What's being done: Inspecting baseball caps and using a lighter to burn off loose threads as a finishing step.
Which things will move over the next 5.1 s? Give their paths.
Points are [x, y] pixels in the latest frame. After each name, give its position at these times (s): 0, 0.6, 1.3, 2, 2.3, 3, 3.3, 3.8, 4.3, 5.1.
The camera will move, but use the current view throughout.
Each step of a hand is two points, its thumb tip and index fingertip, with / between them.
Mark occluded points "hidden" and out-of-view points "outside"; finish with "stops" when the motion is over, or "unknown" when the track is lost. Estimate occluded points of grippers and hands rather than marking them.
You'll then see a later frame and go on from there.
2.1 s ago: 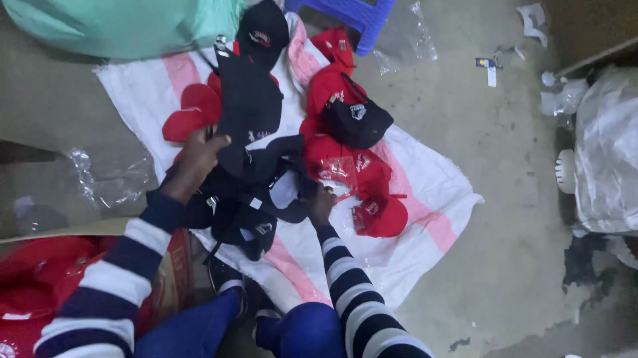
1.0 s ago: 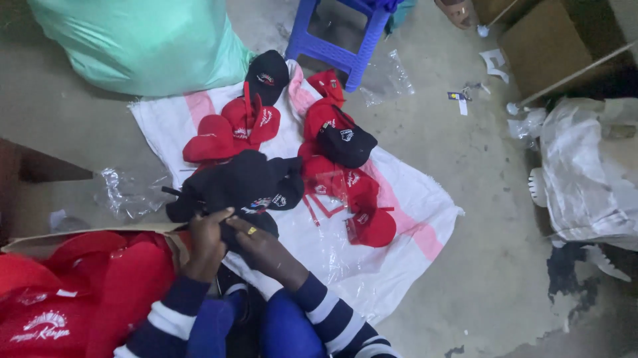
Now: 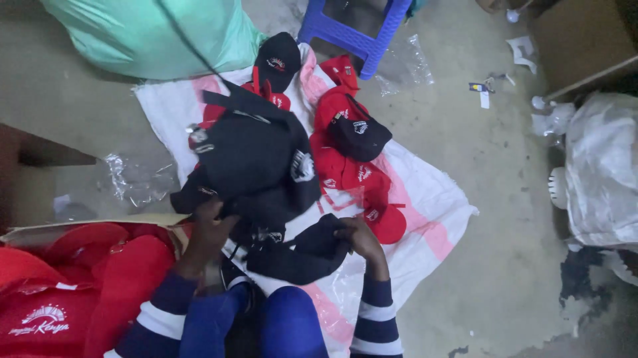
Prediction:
stack of black caps: [257, 164] [315, 229] [150, 181] [143, 163] [205, 195] outside outside [319, 351] [313, 332] outside
black baseball cap: [260, 168] [260, 168] [274, 174] [262, 171] [273, 291] hidden hidden hidden hidden hidden
black baseball cap: [194, 194] [194, 194] [194, 194] [194, 194] [194, 194] [194, 194] [194, 194] [194, 194] [203, 193] outside
black Kenya logo cap: [259, 235] [259, 235] [259, 235] [259, 235] [259, 235] [259, 235] [259, 235] [259, 236] [244, 210] [217, 200]
left hand: [243, 214]/[240, 202] [302, 288]/[307, 249] [162, 210]/[140, 203] [176, 209]/[156, 208] [213, 222]/[191, 211] unknown
right hand: [338, 233]/[334, 229] [335, 210]/[321, 214] [252, 201]/[246, 170] [265, 183]/[273, 178] [305, 236]/[307, 242] [312, 292]/[327, 297] [315, 297]/[319, 295] [326, 306]/[329, 309] [328, 295]/[332, 303] [319, 297]/[316, 302]

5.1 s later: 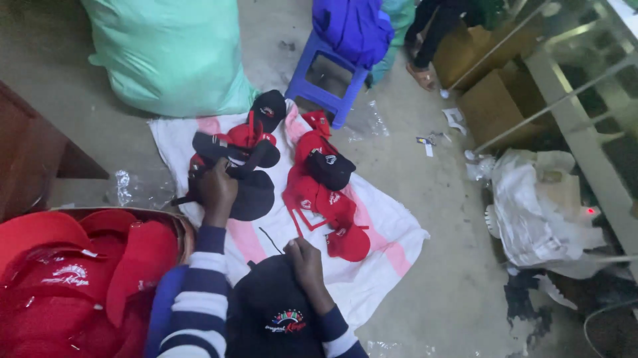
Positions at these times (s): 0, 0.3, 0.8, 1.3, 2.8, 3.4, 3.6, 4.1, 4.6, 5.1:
stack of black caps: [274, 308] [277, 315] outside outside hidden [321, 284] stops
black baseball cap: [244, 194] outside hidden outside hidden hidden hidden hidden hidden hidden
black Kenya logo cap: [229, 154] [253, 207] [298, 318] hidden [316, 327] outside [281, 334] outside outside outside
purple thread snips: hidden hidden hidden [202, 267] [240, 263] hidden hidden hidden outside outside
left hand: [224, 179]/[228, 169] [207, 227]/[235, 211] [264, 245]/[284, 237] [202, 288]/[247, 232] [273, 259]/[259, 279] [209, 340]/[205, 332] [204, 330]/[216, 301] outside outside outside/[240, 342]
right hand: [293, 244]/[290, 251] [300, 246]/[330, 207] outside/[293, 327] [339, 281]/[332, 270] [380, 310]/[345, 296] [324, 333]/[304, 333] outside/[279, 357] [299, 326]/[278, 330] outside [276, 350]/[261, 351]

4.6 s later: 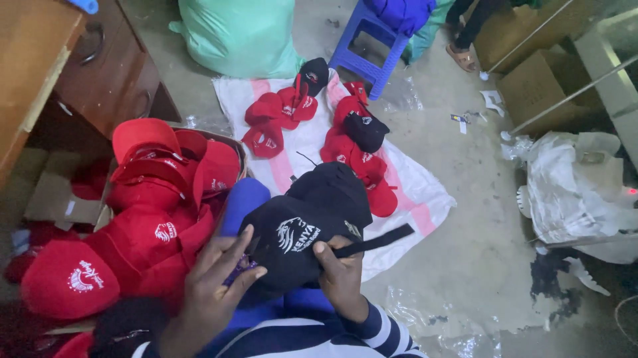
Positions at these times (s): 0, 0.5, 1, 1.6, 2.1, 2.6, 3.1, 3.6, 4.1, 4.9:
black Kenya logo cap: [289, 239] [278, 232] [274, 233] [280, 231] [280, 231] [278, 233] [278, 237] stops
purple thread snips: [244, 263] [276, 257] [279, 259] [282, 262] [280, 258] [275, 264] [271, 271] [285, 256] [282, 253] [281, 259]
left hand: [265, 273]/[256, 230] [282, 262]/[274, 233] [281, 261]/[278, 234] [282, 274]/[279, 251] [280, 274]/[279, 251] [278, 270]/[280, 251] [278, 269]/[275, 247] [283, 264]/[281, 240] stops
right hand: [315, 244]/[315, 261] [302, 240]/[290, 241] [302, 246]/[294, 247] [316, 238]/[316, 246] [316, 237]/[316, 245] [311, 244]/[310, 246] [308, 250]/[311, 245] [304, 256]/[305, 245] [304, 258]/[304, 242] [307, 259]/[306, 249]

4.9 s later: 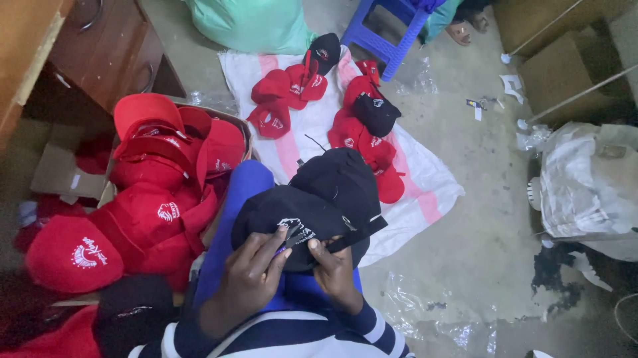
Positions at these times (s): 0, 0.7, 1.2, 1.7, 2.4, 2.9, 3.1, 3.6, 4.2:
purple thread snips: [286, 244] [284, 244] [283, 243] [284, 242] [288, 231] [271, 245] [265, 236] [269, 226] hidden
left hand: [285, 253]/[285, 229] [285, 250]/[283, 228] [283, 251]/[281, 228] [286, 250]/[285, 228] [284, 242]/[284, 226] [282, 255]/[288, 230] [271, 250]/[289, 223] [281, 243]/[292, 221] [288, 234]/[288, 224]
right hand: [313, 244]/[312, 233] [311, 242]/[308, 223] [312, 241]/[307, 231] [310, 244]/[305, 232] [309, 245]/[306, 229] [322, 238]/[319, 235] [324, 237]/[322, 236] [322, 235]/[322, 231] [318, 234]/[318, 232]

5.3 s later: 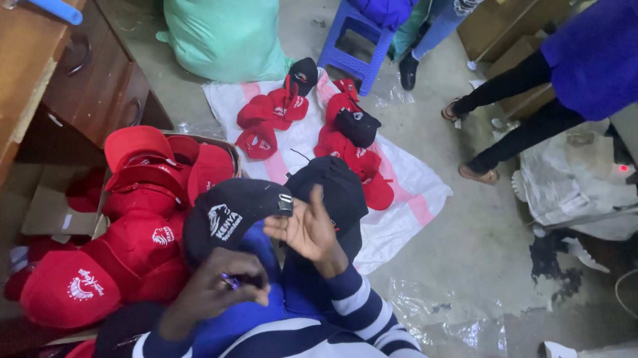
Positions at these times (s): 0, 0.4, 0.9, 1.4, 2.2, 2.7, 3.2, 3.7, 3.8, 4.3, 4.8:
purple thread snips: [231, 281] [227, 266] [228, 270] [227, 264] [227, 256] [229, 260] [232, 259] [246, 268] [238, 272] [218, 261] [221, 263]
left hand: [268, 292]/[265, 286] [256, 252]/[253, 242] [250, 253]/[251, 232] [249, 246]/[247, 250] [257, 241]/[252, 253] [256, 243]/[257, 248] [260, 244]/[258, 248] [258, 257]/[259, 244] [257, 258]/[259, 250] [246, 248]/[247, 249] [241, 257]/[241, 252]
right hand: [316, 191]/[273, 201] [259, 228]/[254, 212] [254, 237]/[247, 225] [273, 222]/[270, 214] [258, 230]/[262, 224] [269, 232]/[273, 225] [263, 233]/[269, 224] [259, 245]/[256, 237] [255, 251]/[249, 240] [263, 238]/[250, 215] [257, 246]/[252, 227]

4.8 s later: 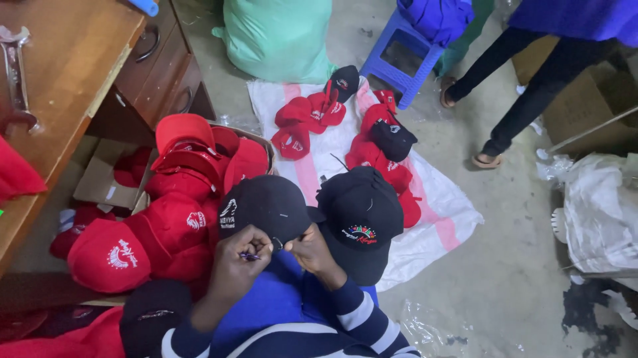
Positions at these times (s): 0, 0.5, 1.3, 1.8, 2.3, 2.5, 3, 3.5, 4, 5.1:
black Kenya logo cap: [267, 209] [266, 210] [267, 207] [275, 201] [269, 208] [273, 212] [275, 216] [287, 203] [291, 213] [298, 213]
purple thread snips: [249, 257] [248, 250] [247, 242] [248, 231] [264, 289] [265, 292] [257, 295] stops
green lighter: hidden hidden hidden hidden hidden hidden outside outside [195, 251] [264, 239]
left hand: [268, 254]/[269, 249] [274, 247]/[272, 244] [272, 244]/[274, 227] [279, 236]/[273, 219] [258, 302]/[257, 282] [258, 306]/[257, 279] [185, 268]/[185, 271] outside [193, 264]/[201, 244] [265, 228]/[260, 255]
right hand: [284, 246]/[281, 227] [280, 247]/[285, 236] [289, 235]/[289, 216] [290, 234]/[302, 215] [292, 224]/[292, 209] [296, 224]/[289, 207] [310, 217]/[301, 201] [305, 230]/[310, 203] [319, 224]/[309, 209] [328, 231]/[321, 208]

